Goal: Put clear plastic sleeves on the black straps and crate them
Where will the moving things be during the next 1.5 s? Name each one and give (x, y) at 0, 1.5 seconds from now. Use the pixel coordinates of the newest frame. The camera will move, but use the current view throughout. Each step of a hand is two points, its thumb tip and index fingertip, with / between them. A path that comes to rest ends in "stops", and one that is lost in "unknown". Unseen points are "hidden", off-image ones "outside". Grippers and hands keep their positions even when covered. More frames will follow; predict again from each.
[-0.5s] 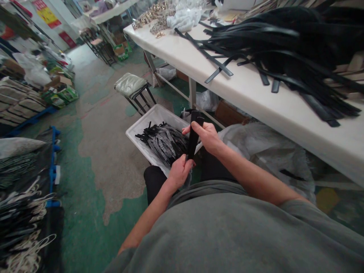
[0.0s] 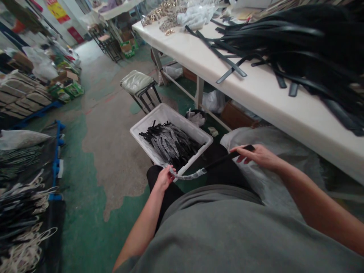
left hand: (170, 164)/(172, 166) (191, 163)/(191, 163)
right hand: (235, 149)/(229, 151) (277, 159)/(271, 162)

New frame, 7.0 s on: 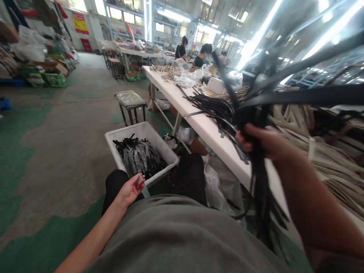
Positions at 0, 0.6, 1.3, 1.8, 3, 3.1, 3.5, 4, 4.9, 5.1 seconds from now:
bundle of black straps: (257, 133) (194, 174) (191, 177) hidden (180, 161) (179, 161) (175, 160) (179, 153) (178, 164) (177, 164)
clear plastic sleeve: (144, 190) (167, 189) (180, 161) (182, 161) (161, 163) (164, 165) (169, 169) (171, 166) (159, 160) (160, 159)
left hand: (138, 177)/(140, 176) (168, 183)/(170, 183) (180, 159)/(181, 160) (186, 160)/(186, 161) (165, 167)/(164, 163) (168, 171)/(167, 165) (169, 171)/(169, 165) unknown
right hand: (218, 146)/(217, 147) (195, 185)/(200, 195) unknown

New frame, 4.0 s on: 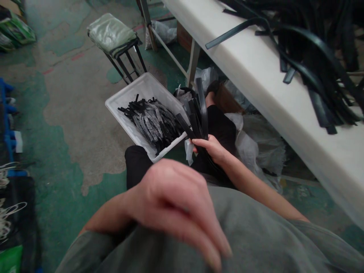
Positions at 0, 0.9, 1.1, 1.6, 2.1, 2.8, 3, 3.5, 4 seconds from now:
bundle of black straps: (200, 129) (199, 147) (198, 146) (195, 147) (192, 147) (193, 147) (193, 147) (198, 141) (181, 127)
clear plastic sleeve: (189, 151) (171, 139) (172, 138) (173, 140) (172, 140) (172, 142) (173, 142) (169, 144) (155, 124)
black strap: hidden (183, 150) (183, 151) (184, 151) (182, 153) (182, 154) (183, 154) (183, 153) (171, 140)
right hand: (191, 140)/(191, 142) (194, 164)/(197, 169) (192, 164)/(195, 166) (191, 163)/(195, 165) (189, 164)/(194, 167) (189, 163)/(194, 167) (189, 163)/(194, 168) (193, 161)/(191, 156) (182, 150)/(181, 144)

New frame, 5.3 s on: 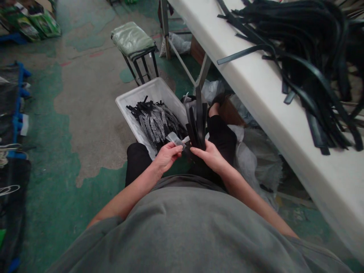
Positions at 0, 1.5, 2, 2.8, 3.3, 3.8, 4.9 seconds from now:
bundle of black straps: (198, 133) (210, 129) (211, 133) (219, 141) (219, 141) (188, 138) (298, 188)
clear plastic sleeve: (178, 142) (179, 152) (177, 162) (172, 158) (165, 174) hidden hidden
black strap: (187, 152) (185, 145) (185, 152) (188, 158) (163, 176) hidden hidden
left hand: (185, 148)/(183, 145) (173, 146)/(177, 143) (179, 152)/(182, 145) (174, 156)/(175, 157) (164, 150)/(164, 153) unknown
right hand: (191, 150)/(190, 144) (201, 145)/(193, 134) (200, 151)/(197, 149) (205, 158)/(206, 157) (209, 152)/(209, 151) (189, 153)/(188, 150) (287, 191)/(284, 189)

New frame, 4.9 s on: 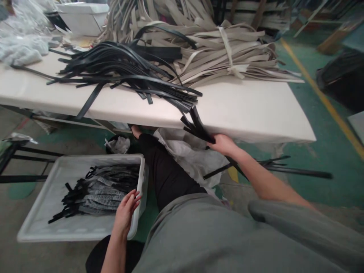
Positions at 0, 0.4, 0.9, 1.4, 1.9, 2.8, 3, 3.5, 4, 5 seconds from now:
bundle of black straps: (209, 138) (194, 155) (191, 148) (189, 144) (185, 138) (197, 140) (196, 143) (182, 149) (189, 145) (104, 209)
bunch of clear plastic sleeves: hidden hidden hidden hidden hidden hidden hidden (170, 164) (159, 188) (104, 216)
left hand: (135, 194)/(136, 191) (144, 185)/(143, 182) (152, 187)/(152, 184) (153, 195)/(151, 191) (150, 182)/(151, 176) (181, 172)/(180, 167) (184, 171)/(184, 166) (164, 163)/(167, 166) (136, 208)/(137, 211) outside/(77, 268)
right hand: (208, 146)/(208, 146) (186, 157)/(187, 154) (189, 151)/(190, 147) unknown

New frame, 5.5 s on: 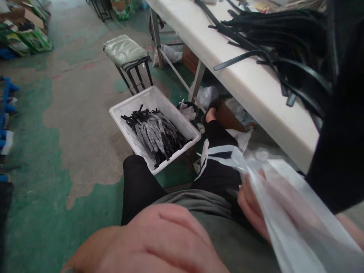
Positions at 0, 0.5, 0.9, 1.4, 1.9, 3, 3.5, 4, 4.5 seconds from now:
bundle of black straps: (230, 149) (285, 139) (226, 120) (199, 125) (199, 138) (185, 152) (203, 151) (185, 145) (189, 148)
bunch of clear plastic sleeves: (207, 179) (266, 253) outside stops
clear plastic sleeve: hidden (264, 161) (202, 163) (189, 165) (140, 137) (154, 153) (163, 153) (168, 149) (165, 150)

